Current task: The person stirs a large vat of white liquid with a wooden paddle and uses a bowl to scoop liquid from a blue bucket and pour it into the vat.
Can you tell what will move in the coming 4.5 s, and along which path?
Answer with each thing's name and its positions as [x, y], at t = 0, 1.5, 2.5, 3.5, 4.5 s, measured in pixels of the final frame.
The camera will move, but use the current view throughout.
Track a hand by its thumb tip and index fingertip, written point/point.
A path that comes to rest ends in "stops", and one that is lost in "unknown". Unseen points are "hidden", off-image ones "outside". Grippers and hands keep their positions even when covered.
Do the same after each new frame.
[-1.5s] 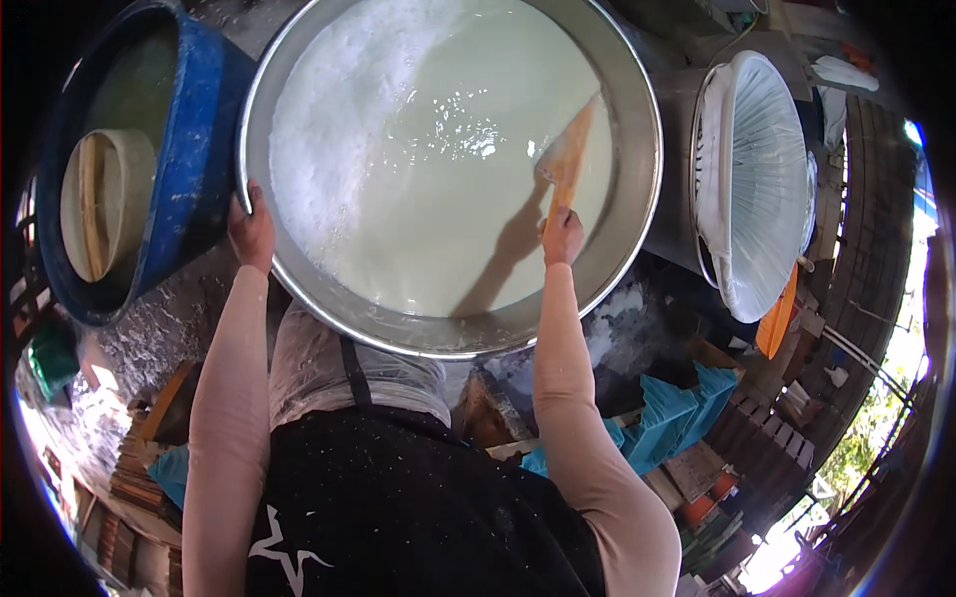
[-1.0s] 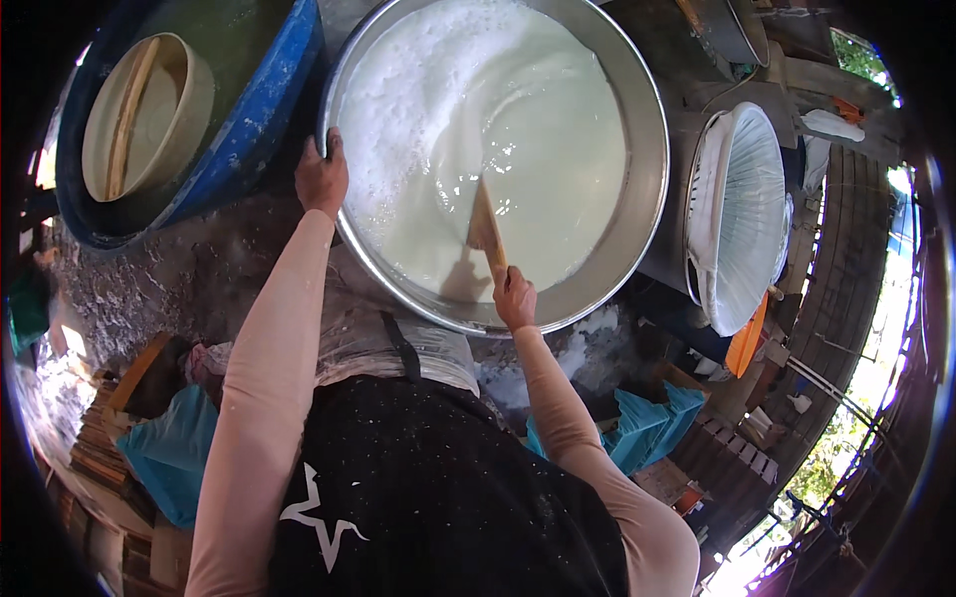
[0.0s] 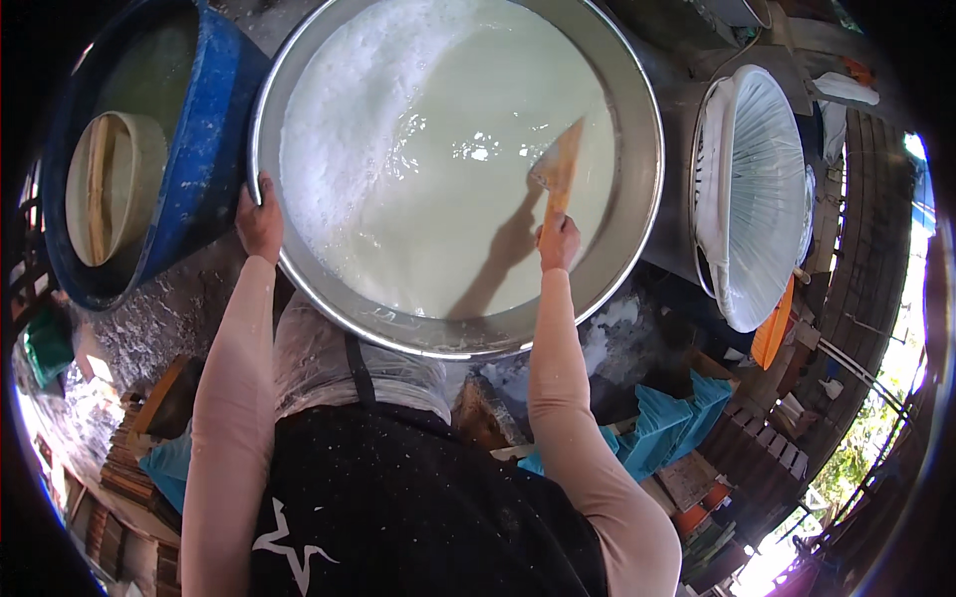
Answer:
wooden paddle: [560, 176] [530, 167] [552, 226] [435, 270] [498, 176]
left hand: [265, 171]/[262, 177] [268, 167]/[265, 172] [265, 181]/[262, 185] [281, 163]/[280, 171] [276, 163]/[273, 170]
right hand: [558, 206]/[545, 223] [530, 198]/[521, 215] [567, 295]/[557, 312] [470, 311]/[480, 319] [504, 209]/[504, 226]

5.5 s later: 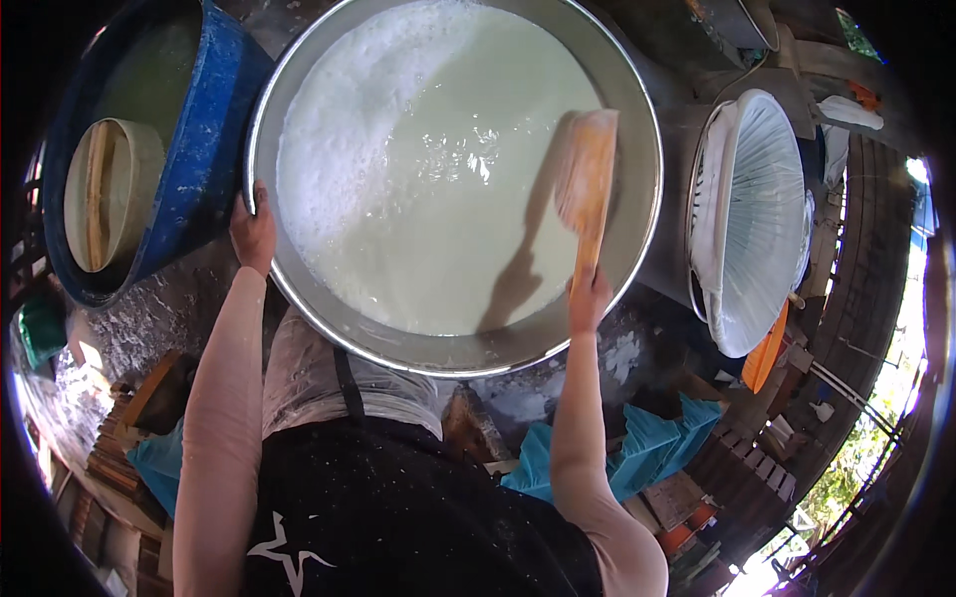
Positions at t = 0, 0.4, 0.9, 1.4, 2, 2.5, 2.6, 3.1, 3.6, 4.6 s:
wooden paddle: [589, 194] [512, 172] [426, 252] [368, 364] [117, 420] [82, 356] [63, 319] [68, 239] [78, 243] [61, 253]
cream scoop bowl with wooden crossbar handle: [111, 194] [111, 194] [111, 194] [111, 194] [111, 194] [111, 194] [132, 165] [167, 126] [186, 142] [90, 133]
left hand: [264, 180]/[260, 182] [271, 168]/[266, 171] [276, 215]/[250, 202] [300, 403]/[329, 385] [153, 412]/[149, 369] [109, 325]/[118, 326] [96, 291]/[108, 294] [90, 254]/[100, 263] [102, 258]/[109, 270] [93, 248]/[108, 245]
right hand: [586, 261]/[578, 273] [515, 192]/[512, 210] [454, 280]/[464, 282] [459, 435]/[479, 433] [175, 426]/[134, 396] [103, 210]/[114, 171] [122, 188]/[138, 161] [162, 129]/[181, 109] [179, 156]/[187, 151] [94, 154]/[111, 134]

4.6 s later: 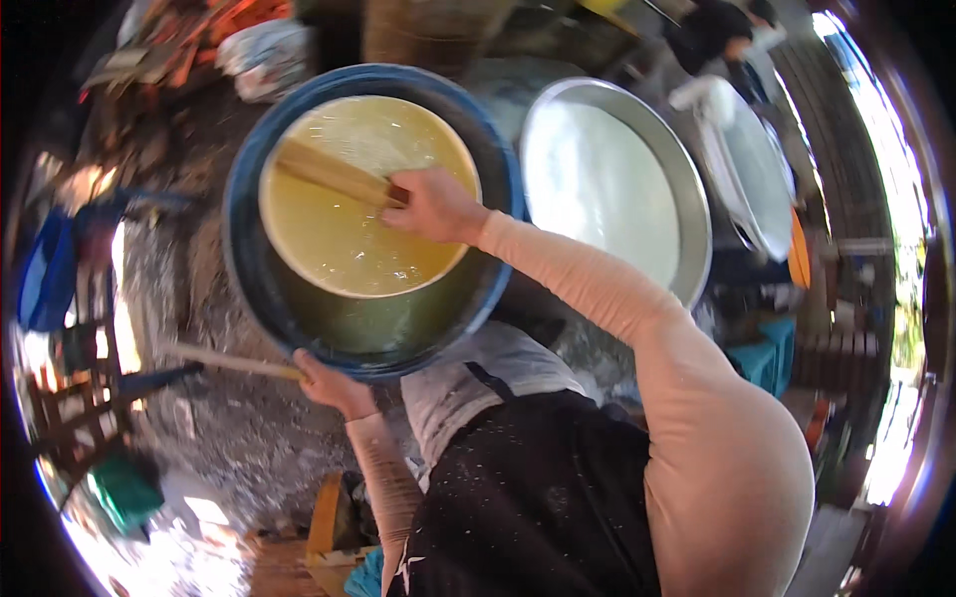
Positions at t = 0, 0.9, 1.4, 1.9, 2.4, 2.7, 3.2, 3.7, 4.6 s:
wooden paddle: [236, 363] [243, 422] [245, 402] [234, 410] [234, 397] [244, 400] [271, 402] [294, 396] [282, 356]
cream scoop bowl with wooden crossbar handle: [369, 194] [653, 221] [640, 219] [635, 209] [634, 213] [634, 221] [641, 238] [648, 243] [447, 170]
left hand: [300, 346]/[313, 344] [315, 400]/[288, 397] [311, 402]/[315, 425] [294, 413]/[297, 442] [307, 403]/[302, 430] [315, 390]/[308, 414] [336, 378]/[327, 398] [361, 367]/[355, 382] [372, 359]/[367, 365]
right hand: [390, 213]/[404, 198] [664, 237]/[667, 230] [650, 229]/[648, 218] [640, 212]/[638, 205] [642, 217]/[642, 210] [642, 223]/[643, 216] [646, 237]/[647, 230] [646, 238]/[649, 232] [482, 197]/[474, 171]

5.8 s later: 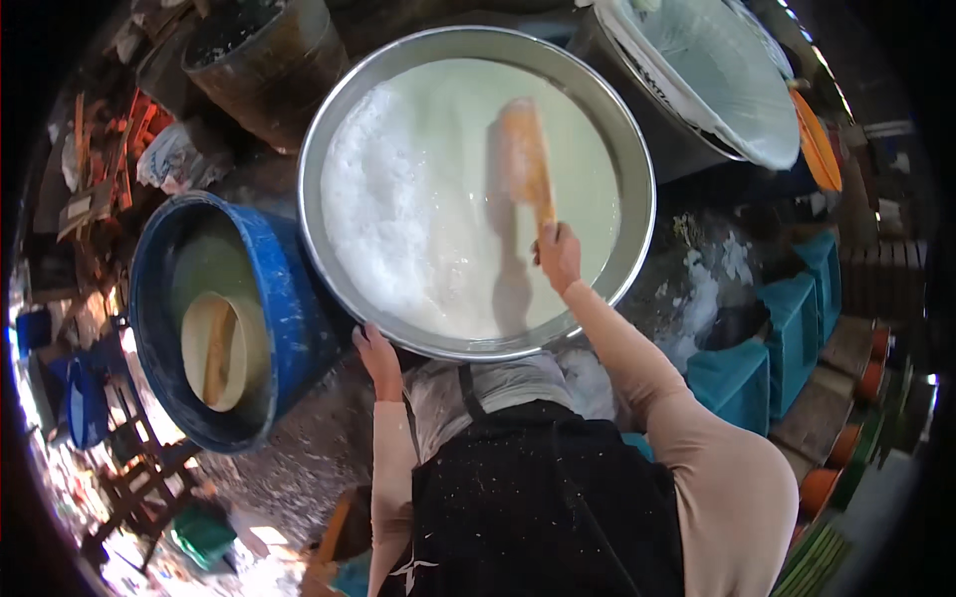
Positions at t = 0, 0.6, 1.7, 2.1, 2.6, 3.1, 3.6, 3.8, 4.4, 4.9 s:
wooden paddle: [527, 167] [499, 160] [551, 130] [511, 180] [523, 284] [571, 135] [524, 181] [531, 230] [560, 250] [523, 137]
left hand: [364, 319]/[355, 316] [374, 315]/[372, 315] [373, 320]/[370, 327] [378, 308]/[376, 313] [384, 301]/[383, 310] [377, 323]/[377, 332] [377, 308]/[375, 316] [381, 301]/[381, 309] [381, 315]/[377, 322] [376, 316]/[373, 324]
right hand: [537, 222]/[532, 238] [517, 188]/[527, 197] [575, 164]/[579, 182] [532, 197]/[542, 208] [571, 286]/[584, 284] [610, 175]/[614, 190] [549, 200]/[560, 211] [557, 245]/[572, 252] [630, 240]/[641, 257] [546, 155]/[554, 171]

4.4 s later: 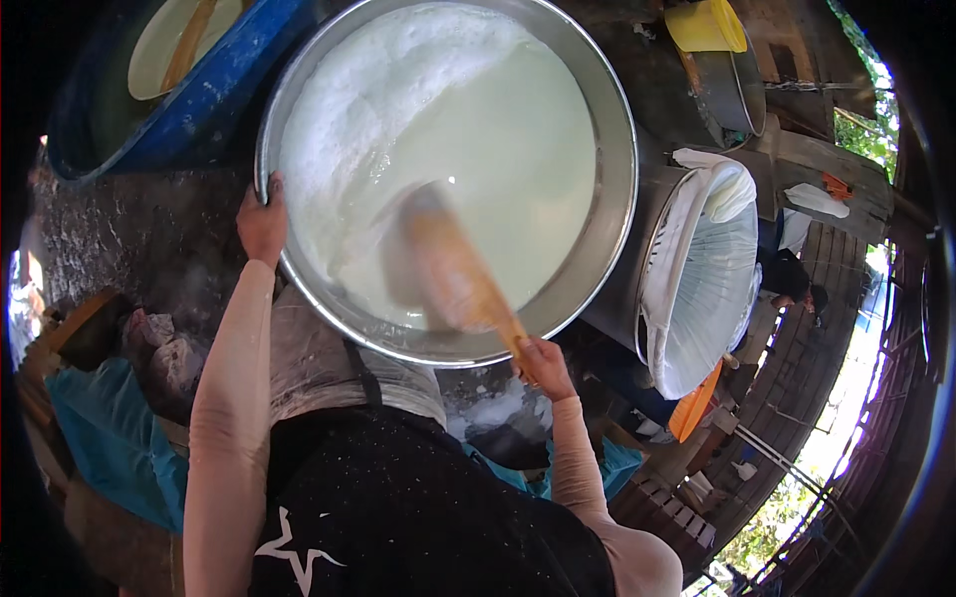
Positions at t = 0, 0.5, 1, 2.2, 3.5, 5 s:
wooden paddle: [463, 281] [537, 175] [438, 245] [505, 175] [557, 158] [568, 165]
right hand: [523, 333]/[516, 352] [534, 206]/[523, 221] [448, 281]/[451, 296] [502, 203]/[496, 221] [553, 194]/[543, 210] [562, 207]/[550, 222]

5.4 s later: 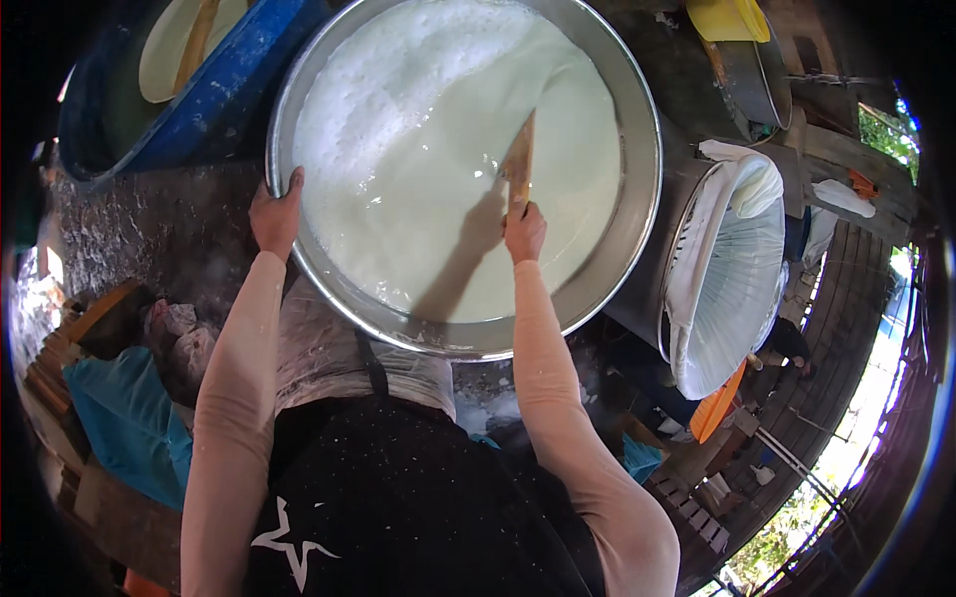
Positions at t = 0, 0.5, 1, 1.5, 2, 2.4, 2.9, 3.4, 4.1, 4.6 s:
wooden paddle: [520, 164] [435, 260] [551, 222] [540, 150] [441, 239] [444, 279] [567, 137] [470, 215] [436, 287] [567, 150]
right hand: [519, 194]/[514, 211] [452, 299]/[461, 309] [572, 285]/[562, 302] [540, 181]/[531, 197] [454, 274]/[457, 288] [516, 330]/[513, 348] [564, 178]/[556, 192] [469, 245]/[472, 260] [509, 330]/[514, 336] [566, 188]/[556, 204]

